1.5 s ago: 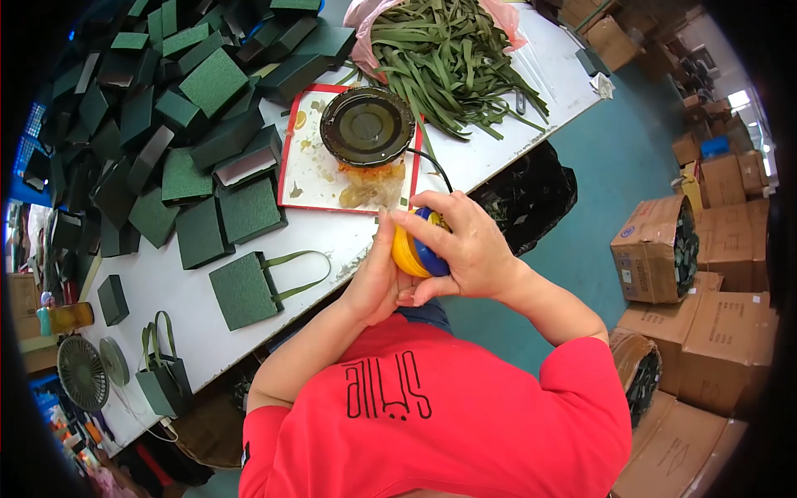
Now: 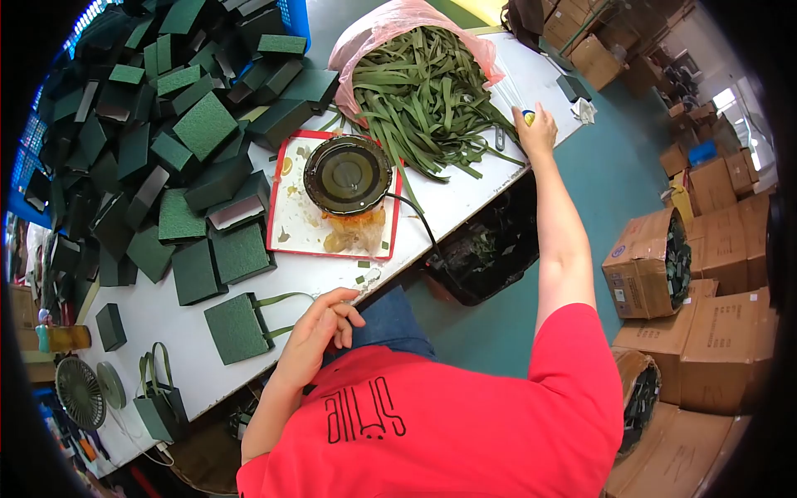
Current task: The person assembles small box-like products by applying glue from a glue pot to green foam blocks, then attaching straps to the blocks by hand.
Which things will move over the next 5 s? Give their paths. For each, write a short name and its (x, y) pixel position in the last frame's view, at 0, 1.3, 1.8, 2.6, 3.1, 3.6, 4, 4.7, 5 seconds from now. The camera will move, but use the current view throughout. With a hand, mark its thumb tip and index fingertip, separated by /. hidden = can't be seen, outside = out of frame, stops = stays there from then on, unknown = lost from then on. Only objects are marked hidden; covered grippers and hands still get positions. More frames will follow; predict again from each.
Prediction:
green box with strap handles: (238, 329) (236, 345) (190, 344) (248, 336) (263, 328) (262, 328) (261, 329) (259, 338) (265, 342)
green ribbon strap: hidden hidden hidden (430, 217) (382, 253) (377, 244) (379, 245) (306, 350) (318, 347)
left hand: (331, 310)/(355, 294) (231, 349)/(212, 321) (218, 361)/(207, 371) (275, 359)/(247, 302) (295, 358)/(272, 294) (296, 358)/(270, 294) (296, 357)/(264, 292) (301, 374)/(265, 287) (307, 372)/(283, 296)
right hand: (514, 110)/(539, 104) (420, 235)/(421, 230) (432, 201)/(417, 194) (426, 221)/(425, 212) (385, 225)/(376, 234) (371, 210)/(365, 225) (375, 214)/(371, 230) (301, 351)/(322, 361) (311, 348)/(332, 357)

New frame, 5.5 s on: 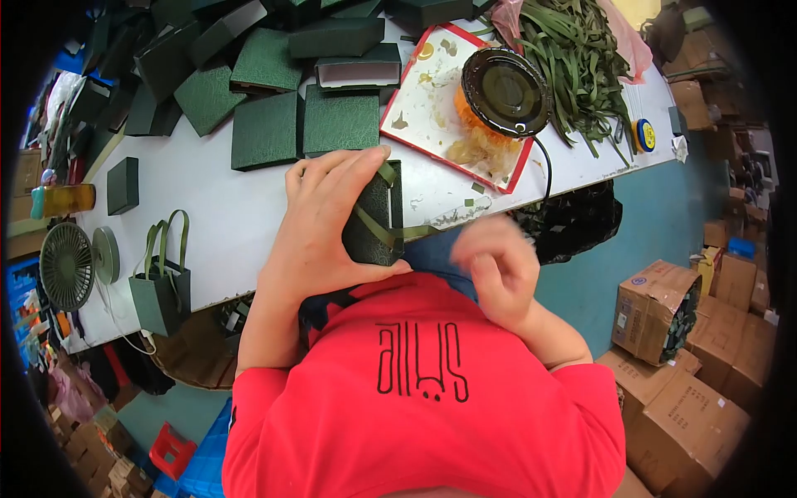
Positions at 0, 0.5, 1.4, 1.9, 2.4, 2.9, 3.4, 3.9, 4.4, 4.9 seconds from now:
green box with strap handles: (372, 214) (376, 228) (403, 236) (407, 241) (399, 243) (399, 251) (400, 257) (388, 249) (184, 241) (159, 286)
green box with strap handles: (161, 300) (161, 300) (161, 300) (161, 300) (161, 300) (161, 300) (161, 300) (161, 300) (161, 300) (137, 307)
green ribbon strap: (417, 232) (452, 234) (475, 215) (471, 214) (460, 274) (450, 285) (441, 282) (451, 254) (204, 185) (173, 236)
left hand: (393, 263)/(384, 150) (397, 282)/(380, 165) (418, 289)/(418, 179) (415, 293)/(428, 187) (412, 302)/(422, 183) (405, 312)/(435, 196) (405, 307)/(443, 209) (398, 301)/(412, 190) (227, 245)/(156, 200) (168, 281)/(155, 265)
right hand: (456, 251)/(451, 231) (503, 212)/(475, 193) (534, 150)/(515, 157) (523, 137)/(510, 149) (468, 217)/(466, 231) (431, 227)/(442, 245) (421, 231)/(435, 250) (466, 192)/(454, 185) (461, 196)/(454, 189) (454, 194)/(447, 188)

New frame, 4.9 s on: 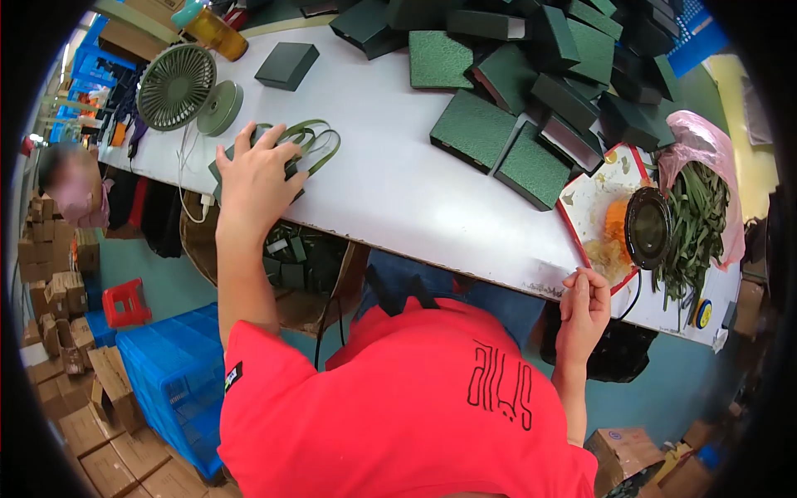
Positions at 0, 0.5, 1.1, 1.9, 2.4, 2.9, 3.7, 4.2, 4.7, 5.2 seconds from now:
green textured box sleeve: (472, 131) (472, 131) (476, 129) (453, 196) (465, 208) (466, 211) (466, 214) (466, 215) (467, 216) (516, 258)
green ribbon strap: hidden hidden hidden hidden (661, 296) (666, 313) (621, 297) (614, 302) (614, 302) (549, 306)
left hand: (294, 177)/(292, 153) (234, 215)/(218, 203) (489, 169)/(500, 121) (471, 226)/(480, 150) (483, 244)/(497, 168) (477, 253)/(500, 171) (468, 250)/(502, 173) (468, 251)/(503, 174) (471, 253)/(503, 175) (506, 304)/(567, 223)
right hand: (582, 279)/(578, 271) (586, 282)/(583, 273) (621, 308)/(621, 301) (654, 292)/(658, 294) (662, 292)/(662, 295) (664, 305)/(666, 315) (636, 290)/(635, 284) (646, 274)/(636, 278) (644, 272)/(636, 281) (553, 308)/(551, 315)

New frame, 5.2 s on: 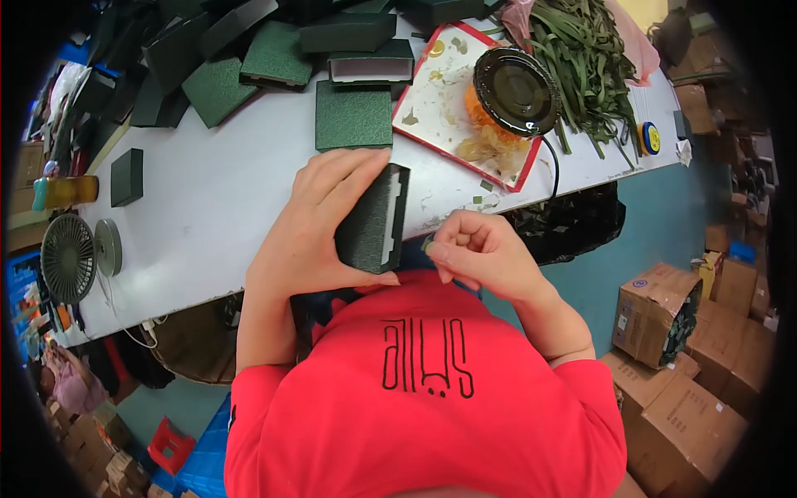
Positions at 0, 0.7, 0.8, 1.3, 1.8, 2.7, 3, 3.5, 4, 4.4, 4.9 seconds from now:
green textured box sleeve: (372, 219) (388, 232) (388, 234) (378, 210) (394, 217) (394, 232) (406, 232) (399, 230) (405, 248) (408, 256) (399, 247)
green ribbon strap: (430, 248) (409, 257) (410, 258) (412, 234) (448, 233) (478, 221) (501, 206) (504, 228) (467, 293) (473, 293) (479, 270)
left hand: (385, 272)/(382, 156) (392, 281)/(409, 176) (392, 280)/(411, 180) (390, 257)/(395, 154) (407, 268)/(401, 150) (403, 283)/(406, 175) (414, 283)/(423, 178) (409, 282)/(414, 174) (406, 307)/(429, 178) (405, 309)/(444, 195) (402, 298)/(427, 186)
right hand: (433, 248)/(441, 255) (400, 257)/(424, 265) (401, 259)/(422, 266) (424, 225)/(424, 218) (472, 217)/(440, 207) (542, 152)/(521, 161) (540, 137)/(523, 150) (534, 159)/(518, 174) (441, 229)/(448, 255) (436, 235)/(448, 254) (454, 210)/(441, 220)

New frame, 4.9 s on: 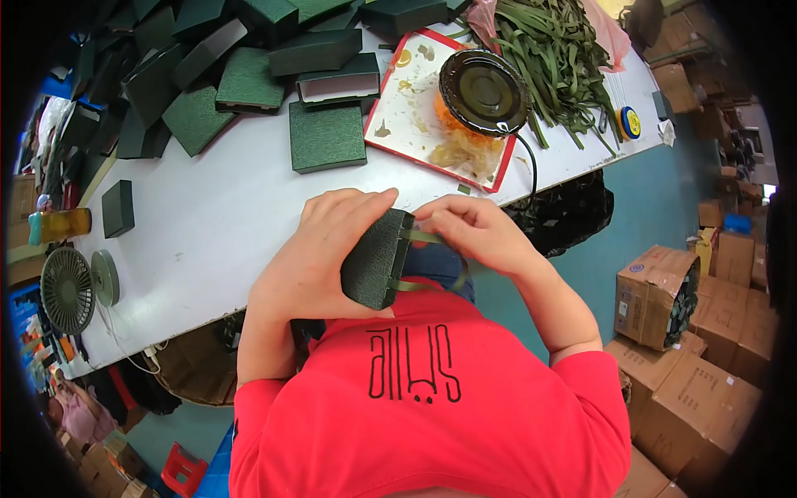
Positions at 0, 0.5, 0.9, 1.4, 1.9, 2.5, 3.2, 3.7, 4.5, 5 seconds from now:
green textured box sleeve: (376, 259) (375, 261) (374, 258) (386, 259) hidden hidden (382, 259) (369, 254) (370, 255) (318, 235)
green ribbon strap: (458, 274) (425, 270) (428, 265) (415, 266) (426, 261) (425, 256) (418, 265) (428, 266) (416, 258) (393, 204)
right hand: (429, 217)/(418, 229) (422, 238)/(418, 245) (418, 231)/(413, 239) (407, 229)/(417, 242) (421, 224)/(417, 229) (419, 221)/(416, 228) (404, 228)/(414, 239) (413, 226)/(415, 236) (416, 223)/(414, 229) (517, 171)/(516, 172)

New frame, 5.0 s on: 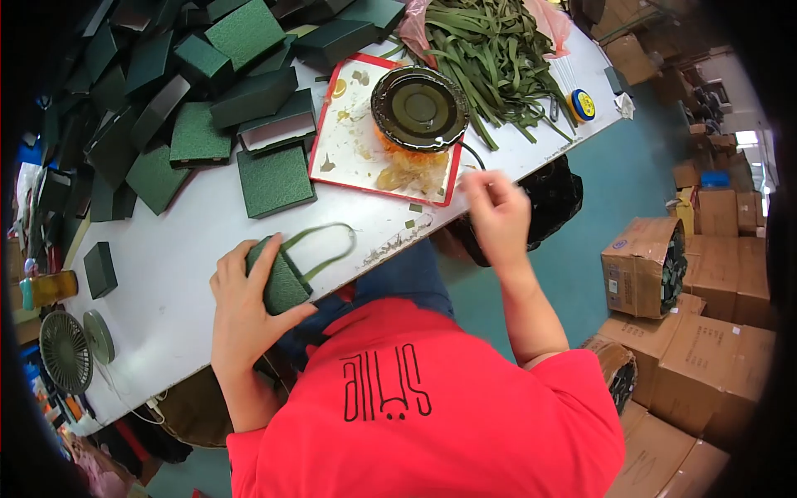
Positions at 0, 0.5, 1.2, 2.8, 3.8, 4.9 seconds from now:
green textured box sleeve: (279, 276) (210, 273) (258, 266) hidden (308, 278) (305, 268)
green ribbon strap: (345, 237) (187, 245) (261, 271) hidden (308, 283) (307, 273)
green ribbon strap: (481, 129) (484, 130) (478, 129) (443, 189) (342, 289) (339, 283)
left hand: (300, 305)/(276, 241) (218, 296)/(204, 312) (276, 301)/(263, 243) unknown
right hand: (462, 182)/(463, 182) (498, 149)/(504, 152) (483, 151)/(494, 154) (454, 150)/(449, 160) (355, 291)/(367, 296) (359, 275)/(372, 283)

